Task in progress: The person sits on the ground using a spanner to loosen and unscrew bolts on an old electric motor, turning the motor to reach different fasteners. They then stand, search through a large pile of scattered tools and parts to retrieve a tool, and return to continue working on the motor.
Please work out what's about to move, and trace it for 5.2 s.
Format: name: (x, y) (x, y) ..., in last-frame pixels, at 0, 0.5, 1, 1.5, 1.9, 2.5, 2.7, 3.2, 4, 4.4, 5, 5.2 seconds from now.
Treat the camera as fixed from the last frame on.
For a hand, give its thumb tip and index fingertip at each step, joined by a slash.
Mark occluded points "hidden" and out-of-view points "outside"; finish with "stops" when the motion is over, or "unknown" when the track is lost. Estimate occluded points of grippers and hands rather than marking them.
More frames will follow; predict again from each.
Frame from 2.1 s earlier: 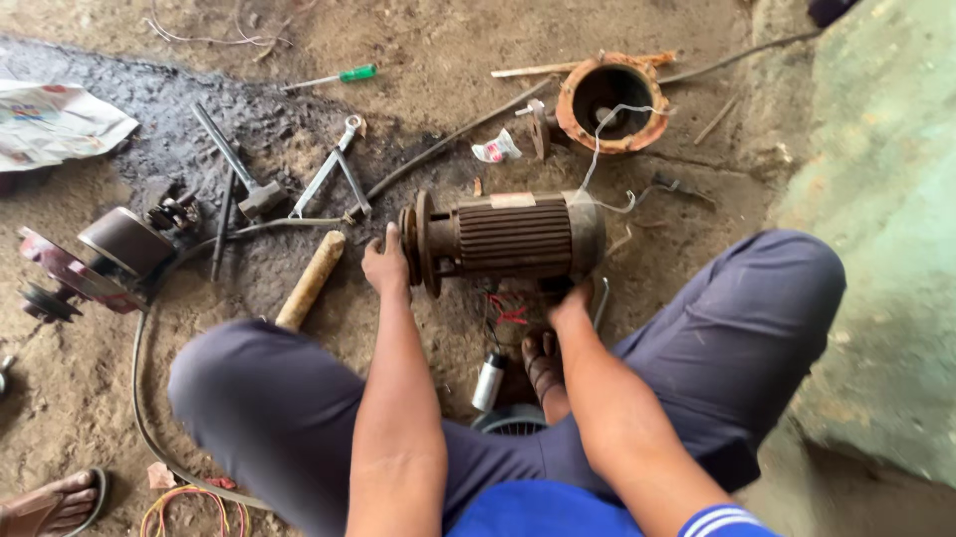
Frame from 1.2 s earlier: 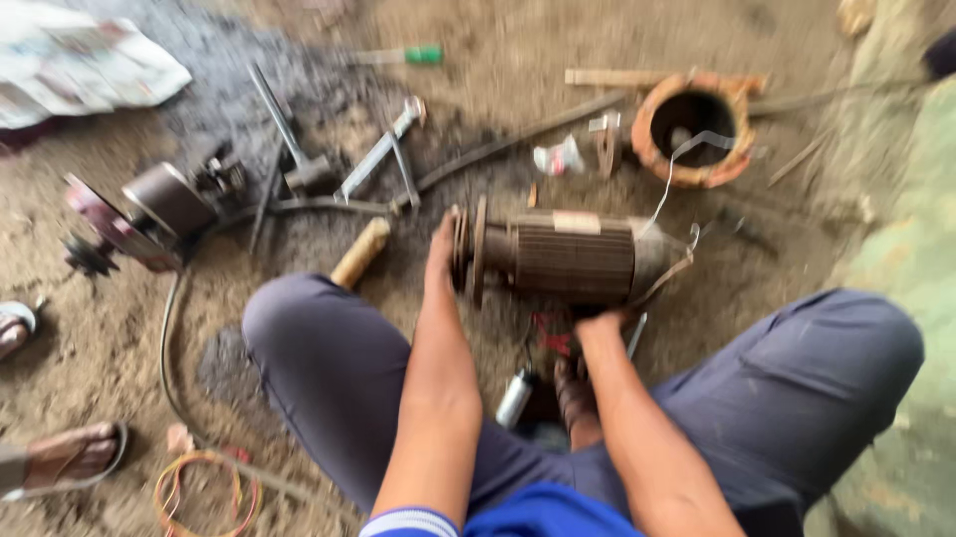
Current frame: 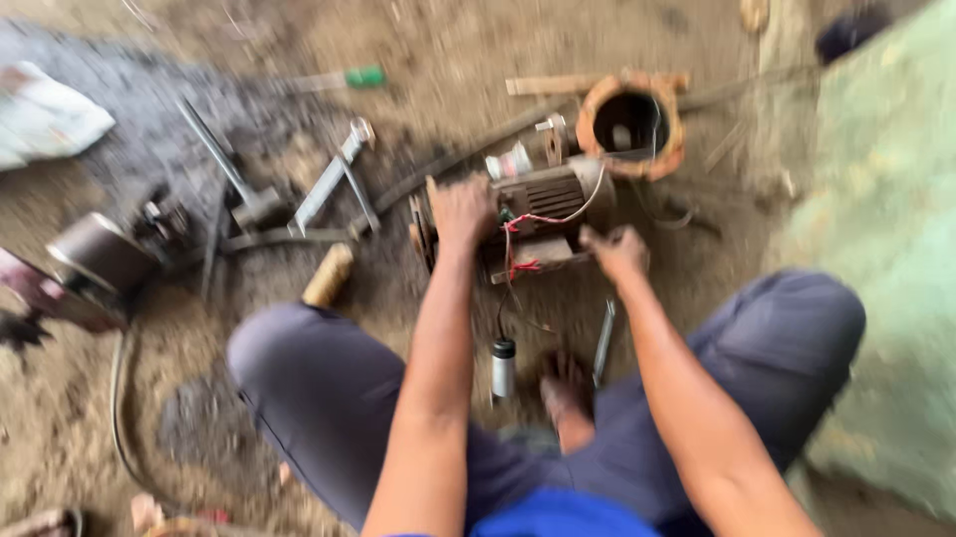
steel ring spanner: (603, 343) (603, 343) (603, 343) (601, 325) (638, 211) (481, 282) (485, 285) (465, 261) stops
white cylindrical capacitor with black cap: (503, 368) (503, 368) (503, 368) (554, 340) (542, 311) stops
left hand: (499, 177)/(488, 179) (465, 165)/(435, 143) (416, 265)/(409, 274) (557, 323)/(536, 318) (488, 259)/(474, 255) (444, 258)/(454, 255) (447, 255)/(459, 259) (455, 253)/(456, 246) (458, 258)/(456, 239) (460, 256)/(457, 235) stops
right hand: (581, 220)/(606, 230) (584, 217)/(589, 225) (625, 237)/(614, 257) (607, 309)/(619, 309) (637, 196)/(631, 202) (483, 298)/(482, 285) (486, 299)/(483, 302) (451, 290)/(463, 283) (437, 276)/(441, 283) (439, 273)/(441, 281) (436, 271)/(437, 285) (438, 283)/(441, 294)

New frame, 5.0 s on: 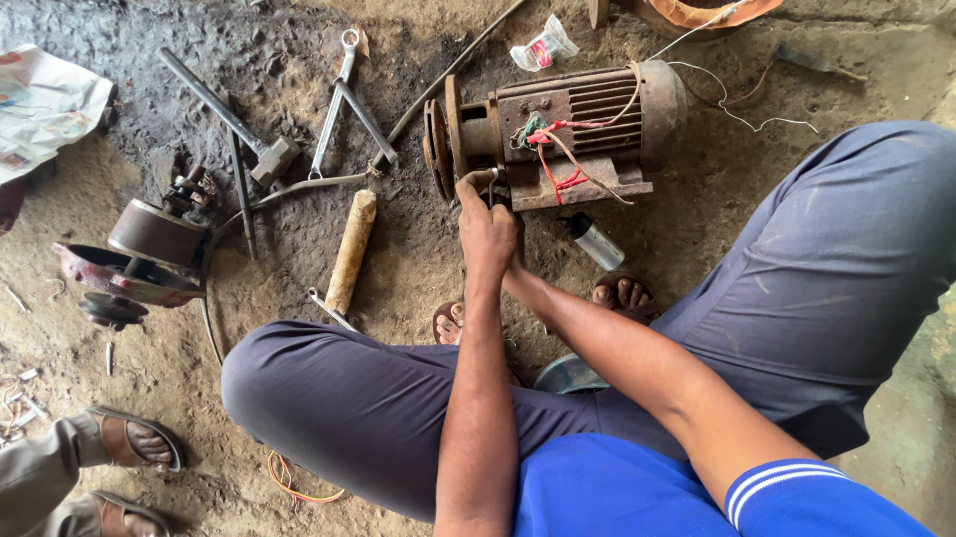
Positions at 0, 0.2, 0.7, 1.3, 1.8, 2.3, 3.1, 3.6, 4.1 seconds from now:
steel ring spanner: (497, 191) (499, 193) (496, 192) (501, 205) (505, 198) (502, 202) (497, 223) (496, 240) (516, 232)
left hand: (491, 211)/(479, 176) (491, 206)/(483, 170) (495, 199)/(484, 170) (487, 196)/(485, 163) (489, 200)/(486, 163) (493, 201)/(485, 164) (467, 172)/(468, 152) (480, 188)/(480, 183) (486, 176)/(506, 185)
right hand: (464, 215)/(469, 230) (470, 226)/(476, 235) (468, 232)/(466, 242) (490, 228)/(481, 228) (471, 221)/(473, 228) (464, 229)/(464, 246) (516, 209)/(513, 247) (502, 217)/(498, 248) (523, 245)/(535, 239)

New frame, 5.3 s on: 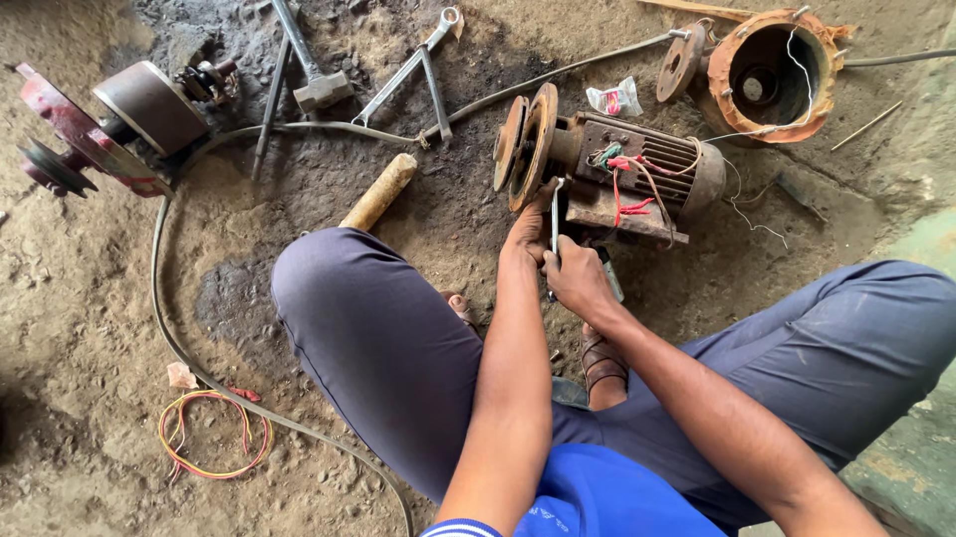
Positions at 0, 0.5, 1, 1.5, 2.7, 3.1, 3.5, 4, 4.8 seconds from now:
right hand: (549, 252)/(556, 254) (540, 268)/(550, 246) (550, 305)/(549, 279) (563, 312)/(548, 290) (558, 276)/(557, 262) (551, 264)/(558, 254) (558, 281)/(563, 278) (554, 303)/(551, 282) (553, 295)/(567, 277)

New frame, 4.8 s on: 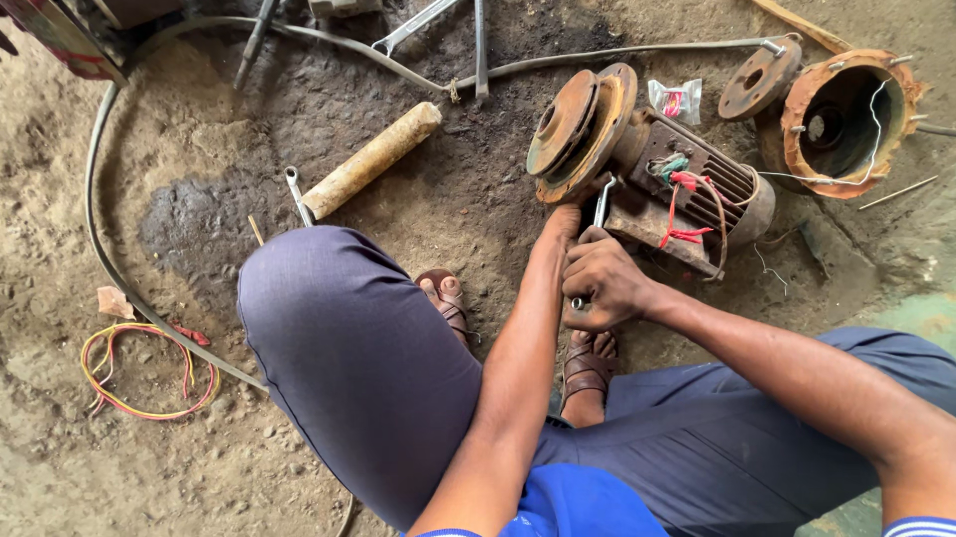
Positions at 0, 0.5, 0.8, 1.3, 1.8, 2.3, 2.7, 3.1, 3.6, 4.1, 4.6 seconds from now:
old rusty electric motor: (665, 172) (670, 156) (679, 146) (676, 156) (660, 182) (666, 176) (666, 177) (661, 169) (656, 188) (656, 176) (640, 232)
steel ring spanner: (595, 236) (610, 214) (627, 194) (619, 216) (595, 239) (598, 236) (606, 220) (670, 222) (738, 305) (736, 294) (758, 286)
left hand: (606, 169)/(607, 165) (618, 157)/(613, 167) (626, 139)/(633, 149) (622, 151)/(620, 152) (606, 172)/(606, 166) (606, 164)/(606, 160) (601, 166)/(611, 167) (606, 173)/(615, 184) (586, 203)/(573, 206) (595, 221)/(572, 211) (596, 235)/(557, 236)
right hand: (569, 312)/(589, 298) (592, 289)/(614, 272) (605, 258)/(628, 249) (587, 288)/(610, 280) (561, 314)/(577, 306) (561, 313)/(587, 306) (586, 281)/(608, 272) (698, 245)/(679, 244) (750, 239)/(743, 257) (683, 264)/(685, 264) (694, 266)/(721, 258)

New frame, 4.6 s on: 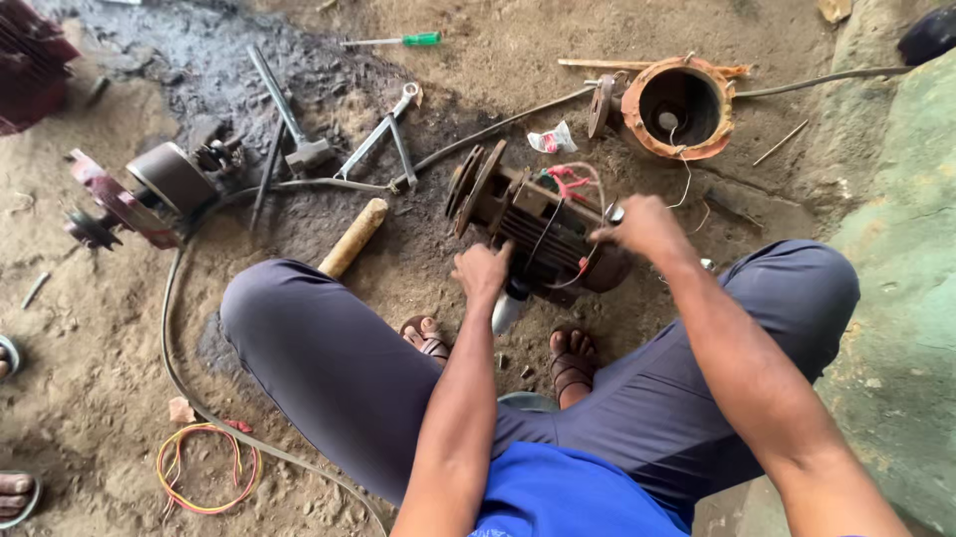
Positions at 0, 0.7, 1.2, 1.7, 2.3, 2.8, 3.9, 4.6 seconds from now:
old rusty electric motor: (545, 228) (540, 233) (548, 226) (554, 221) (564, 235) (553, 227) (567, 238) (563, 238)
steel ring spanner: (650, 234) (499, 149) (509, 173) (514, 152) (505, 194) (503, 182) (525, 177) (526, 157)
left hand: (514, 242)/(492, 256) (498, 224)/(464, 240) (510, 209)/(490, 227) (512, 202)/(491, 208) (528, 212)/(499, 189) (519, 211)/(502, 185) (549, 181)/(510, 179) (548, 181)/(499, 177)
right hand: (590, 236)/(616, 226) (510, 148)/(523, 179) (538, 156)/(551, 188) (521, 124)/(532, 156) (497, 171)/(501, 188) (506, 154)/(518, 184) (515, 157)/(524, 178) (553, 114)/(531, 142)

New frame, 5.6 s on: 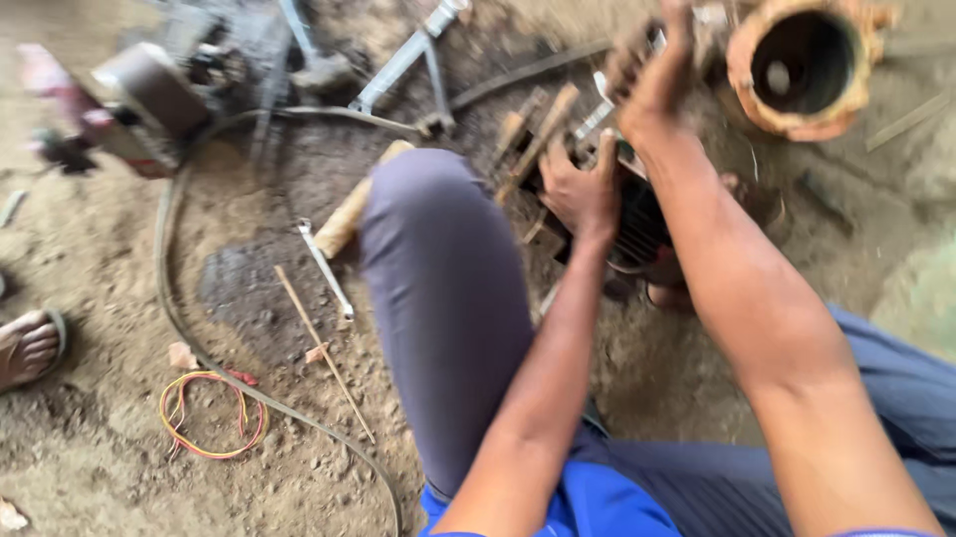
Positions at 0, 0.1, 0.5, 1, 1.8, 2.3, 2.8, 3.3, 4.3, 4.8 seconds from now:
old rusty electric motor: (624, 194) (635, 201) (647, 134) stops
steel ring spanner: (615, 97) (628, 94) hidden hidden (782, 217) (687, 163) outside hidden hidden hidden
left hand: (609, 132)/(561, 128) (624, 132)/(554, 122) (797, 194)/(701, 171) (619, 214)/(588, 186) (656, 102)/(630, 49) (503, 123)/(485, 95) (831, 417)/(773, 347) unknown
right hand: outside/(658, 35) outside (716, 108)/(711, 139) (575, 302)/(597, 292) (664, 325)/(658, 306) (574, 220)/(600, 211) outside unknown

